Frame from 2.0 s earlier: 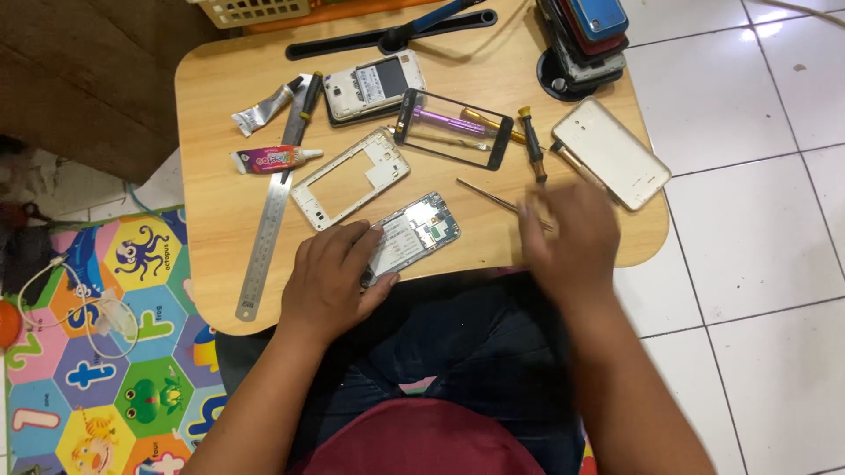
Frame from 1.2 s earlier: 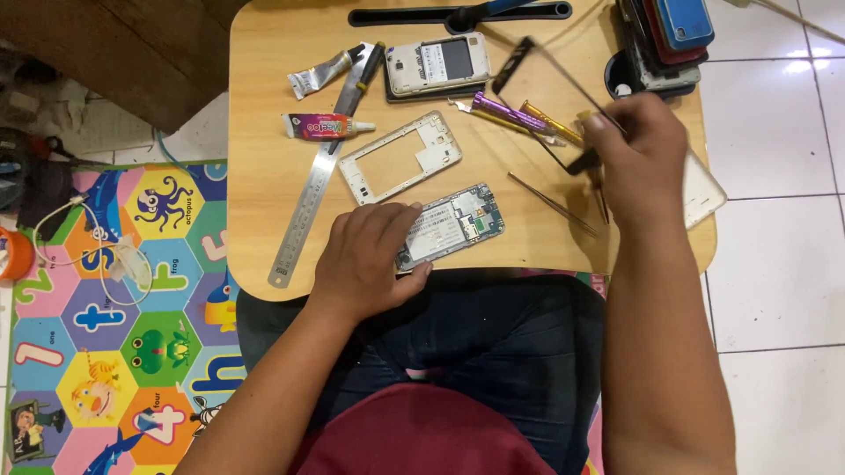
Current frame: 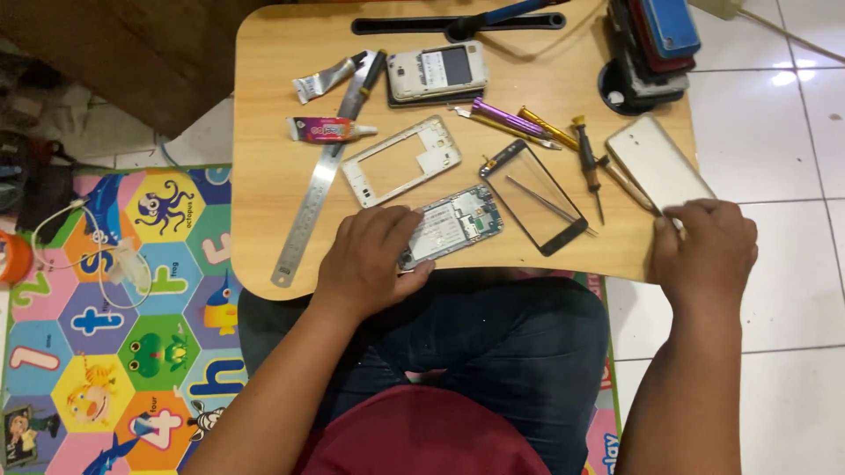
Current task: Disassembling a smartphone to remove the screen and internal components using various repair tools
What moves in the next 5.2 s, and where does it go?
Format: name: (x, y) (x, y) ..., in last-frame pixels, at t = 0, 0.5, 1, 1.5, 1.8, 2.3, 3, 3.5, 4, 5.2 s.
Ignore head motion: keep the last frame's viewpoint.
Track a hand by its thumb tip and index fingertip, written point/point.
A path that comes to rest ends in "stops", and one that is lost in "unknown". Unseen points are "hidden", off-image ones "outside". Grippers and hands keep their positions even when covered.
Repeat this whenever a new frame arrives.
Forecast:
black-bordered touchscreen glass: (533, 198) (533, 198) (533, 198) (533, 198) (533, 198) (530, 202) (505, 168) (453, 151) (404, 149) (399, 149)
white phone mid-frame: (401, 162) (407, 175) (402, 159) (410, 174) (410, 174) (410, 174) (410, 174) (422, 155) (407, 155) (407, 155)
red and purple glue tube: (326, 129) (326, 129) (326, 129) (326, 129) (326, 129) (326, 129) (326, 129) (320, 153) (326, 164) (326, 164)
left hand: (427, 263)/(416, 213) (388, 219)/(384, 204) (358, 186)/(367, 190) (428, 256)/(418, 223) (435, 285)/(432, 239) (435, 286)/(429, 229) (400, 234)/(401, 206) (376, 201)/(384, 175) (414, 284)/(398, 225) (409, 283)/(384, 216)
right hand: (665, 227)/(668, 217) (648, 251)/(655, 242) (603, 280)/(604, 276) (571, 284)/(575, 284) (533, 285)/(562, 258) (529, 253)/(574, 216) (569, 166)/(571, 141) (508, 132)/(506, 117) (460, 129)/(471, 109) (475, 260)/(486, 209)

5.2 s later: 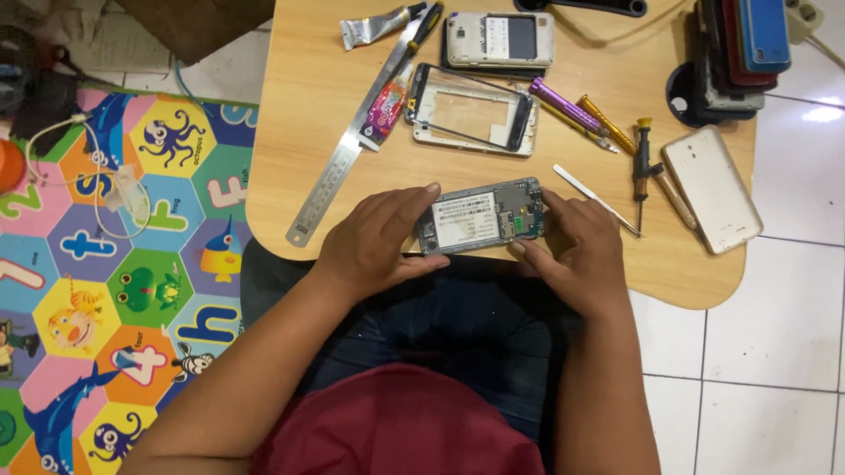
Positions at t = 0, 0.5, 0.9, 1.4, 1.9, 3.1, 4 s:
slim silver metal tweezers: (595, 199) (595, 199) (595, 199) (595, 199) (578, 215) (577, 226) (577, 226)
left hand: (444, 259)/(436, 184) (440, 254)/(428, 181) (443, 253)/(428, 181) (443, 253)/(433, 177) (437, 266)/(441, 235) (429, 239)/(434, 223) (437, 251)/(438, 168)
right hand: (514, 244)/(538, 193) (515, 247)/(543, 196) (516, 246)/(542, 198) (522, 244)/(545, 204) (591, 224)/(594, 215) (654, 215)/(659, 205) (568, 150)/(572, 151)

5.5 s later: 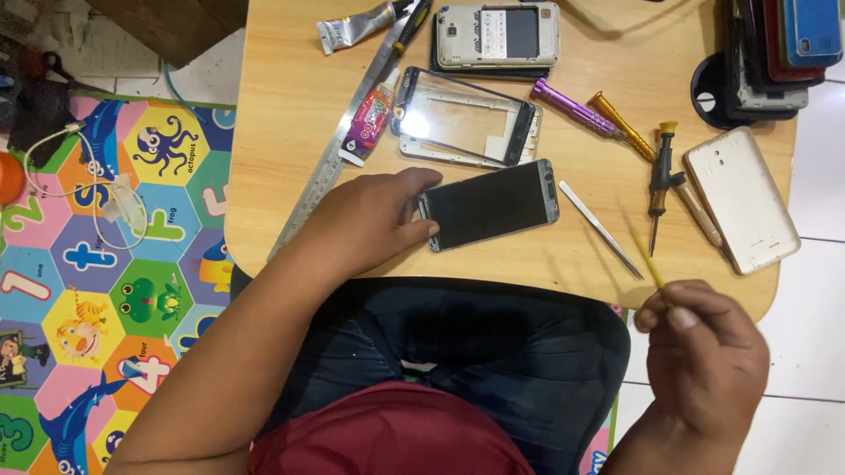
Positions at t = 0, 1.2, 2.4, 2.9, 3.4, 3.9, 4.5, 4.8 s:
opened smartphone body with dark display: (490, 206) (490, 205) (495, 220) (488, 222) (482, 231) stops
thin yellow double-ended blade tool: (651, 268) (555, 335) (681, 297) (682, 283) (632, 298) (624, 297) (614, 290) (611, 300)
left hand: (429, 228)/(433, 179) (465, 317)/(475, 325) (438, 203)/(432, 208) (459, 258)/(455, 186) (451, 269)/(459, 196) stops
right hand: (677, 317)/(676, 294) (610, 350)/(609, 331) (634, 284)/(625, 265) (601, 266)/(613, 261) (556, 273)/(571, 273) (547, 266)/(555, 270) stops

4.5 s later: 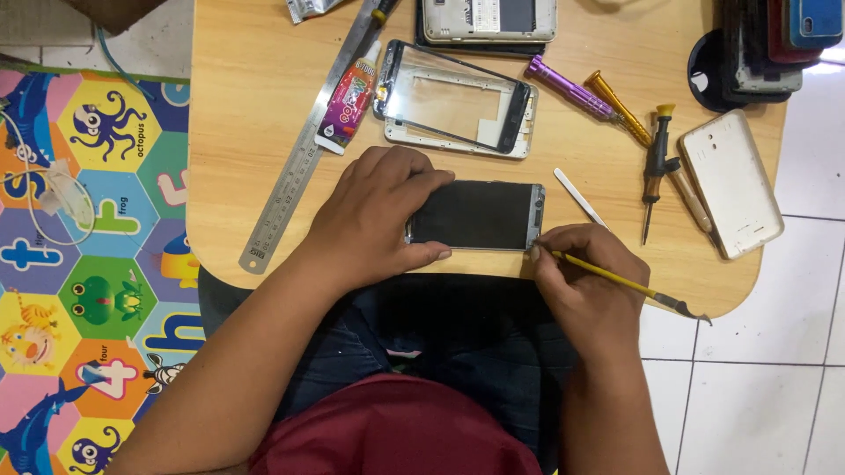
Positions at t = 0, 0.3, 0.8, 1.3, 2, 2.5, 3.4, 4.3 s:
opened smartphone body with dark display: (474, 215) (476, 216) (475, 216) (473, 214) (472, 217) (469, 227) (457, 219) (460, 218)
thin yellow double-ended blade tool: (614, 278) (612, 289) (589, 316) (626, 267) (624, 199) (602, 205) (603, 212) (572, 150)
left hand: (444, 253)/(445, 177) (444, 253)/(445, 178) (444, 254)/(445, 180) (441, 253)/(442, 188) (439, 251)/(413, 183) (414, 211)/(429, 198) (414, 175)/(440, 171) (413, 177)/(438, 173)
right hand: (541, 246)/(551, 249) (537, 250)/(548, 253) (533, 247)/(537, 258) (593, 210)/(599, 206) (545, 204)/(542, 192) (512, 218)/(514, 209) (500, 204)/(510, 199) (483, 192)/(481, 182)

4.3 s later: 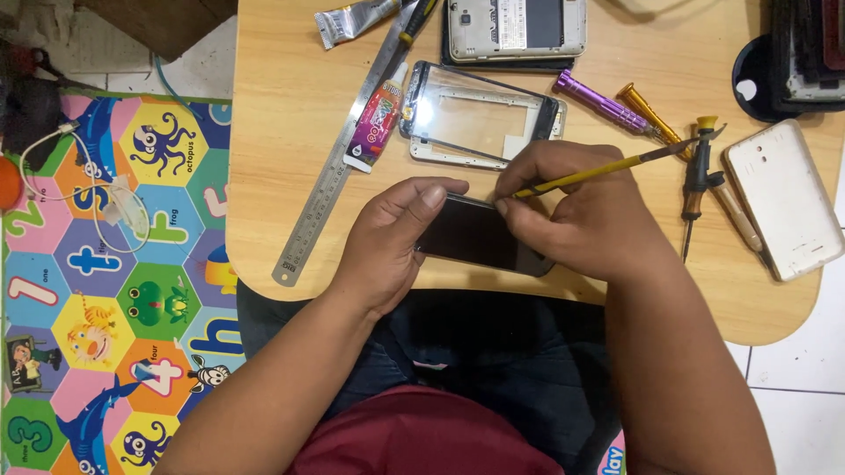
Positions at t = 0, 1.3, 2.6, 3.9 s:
opened smartphone body with dark display: (483, 235) (486, 236) (484, 236) (477, 254)
thin yellow double-ended blade tool: (601, 170) (661, 234) (638, 246) (668, 163)
left hand: (437, 194)/(462, 189) (456, 233)/(456, 181) (472, 275)/(480, 199) (460, 230)/(472, 200)
right hand: (507, 211)/(505, 201) (558, 234)/(561, 221) (560, 236)/(563, 223) (615, 270)/(624, 265)

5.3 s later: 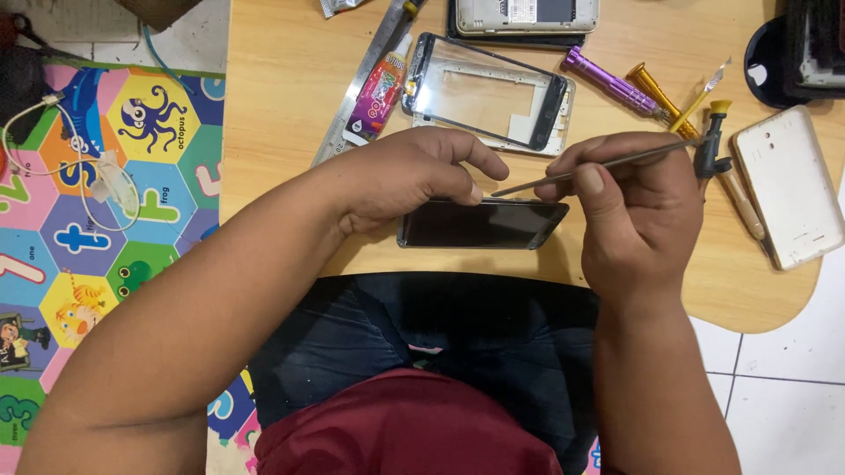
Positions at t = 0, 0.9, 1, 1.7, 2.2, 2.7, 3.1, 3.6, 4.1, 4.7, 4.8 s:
opened smartphone body with dark display: (481, 223) (477, 216) (480, 215) (465, 230) (464, 224) (463, 214) (461, 210) (496, 211) (500, 211) stops
slim silver metal tweezers: (594, 168) (642, 162) (638, 173) (592, 238) (559, 259) (518, 275) (519, 270) (497, 270) (477, 276) (487, 271) (486, 270)
left hand: (467, 195)/(503, 177) (462, 190)/(496, 174) (461, 187)/(492, 172) (464, 275)/(491, 181) (474, 265)/(484, 183) (482, 257)/(483, 173) (394, 252)/(425, 177) (447, 270)/(454, 194) (458, 279)/(454, 197) (452, 270)/(448, 204) (451, 266)/(447, 202)
right hand: (586, 171)/(595, 156) (615, 168)/(626, 158) (612, 175)/(623, 167) (594, 239)/(578, 232) (597, 287)/(565, 252) (536, 297)/(531, 269) (534, 292)/(534, 264) (511, 297)/(510, 268) (487, 301)/(484, 269) (495, 290)/(500, 269) (496, 288)/(499, 267)

